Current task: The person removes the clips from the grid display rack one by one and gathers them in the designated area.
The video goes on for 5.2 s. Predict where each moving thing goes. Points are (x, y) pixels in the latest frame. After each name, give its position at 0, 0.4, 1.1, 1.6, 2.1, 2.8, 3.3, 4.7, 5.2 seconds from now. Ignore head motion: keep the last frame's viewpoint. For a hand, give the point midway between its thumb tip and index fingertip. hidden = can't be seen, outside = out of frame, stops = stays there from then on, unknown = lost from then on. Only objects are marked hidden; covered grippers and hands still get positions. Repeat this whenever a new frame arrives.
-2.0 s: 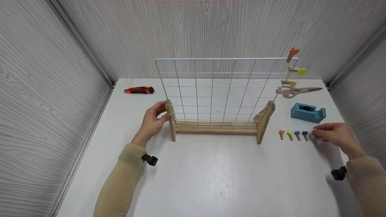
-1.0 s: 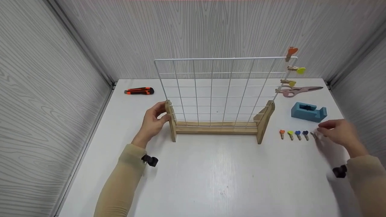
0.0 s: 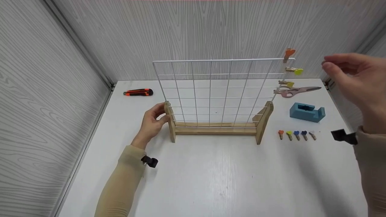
orange heart wooden clip: (289, 55) (289, 55) (288, 55) (305, 53) (312, 77) (288, 124) (284, 145) stops
right hand: (322, 59) (295, 49) (287, 47) (305, 46) (314, 69) (285, 117) (279, 138) (300, 97) (297, 68)

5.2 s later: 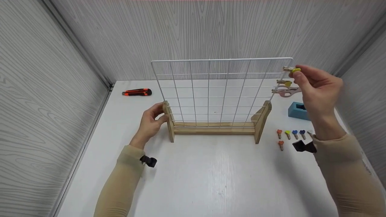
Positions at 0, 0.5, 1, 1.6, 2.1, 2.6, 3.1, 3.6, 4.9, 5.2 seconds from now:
neon yellow heart wooden clip: (293, 70) (297, 70) (307, 80) (307, 109) (292, 140) (291, 146) stops
right hand: (295, 68) (295, 67) (309, 75) (306, 103) (290, 132) (289, 138) (288, 138) (289, 137) (285, 81) (284, 80)

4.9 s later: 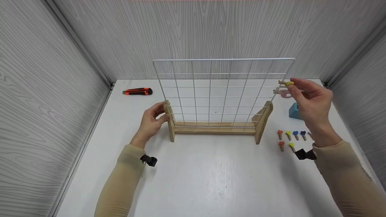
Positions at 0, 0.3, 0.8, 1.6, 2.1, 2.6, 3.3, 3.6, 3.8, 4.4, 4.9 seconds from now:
golden yellow heart wooden clip: (286, 83) (286, 83) (298, 85) (308, 116) (302, 132) (302, 147) stops
right hand: (288, 81) (286, 80) (299, 83) (309, 114) (299, 125) (299, 139) (298, 140) (300, 138) (299, 132) (287, 104) (281, 90)

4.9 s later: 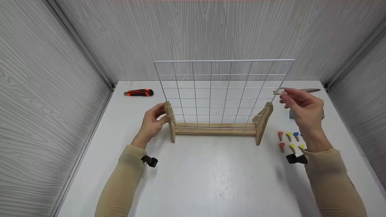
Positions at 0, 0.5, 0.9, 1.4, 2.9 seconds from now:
pale pink heart wooden clip: (280, 93) (282, 94) (290, 99) (294, 108) (309, 147)
right hand: (281, 91) (283, 92) (290, 96) (296, 102) (307, 139)

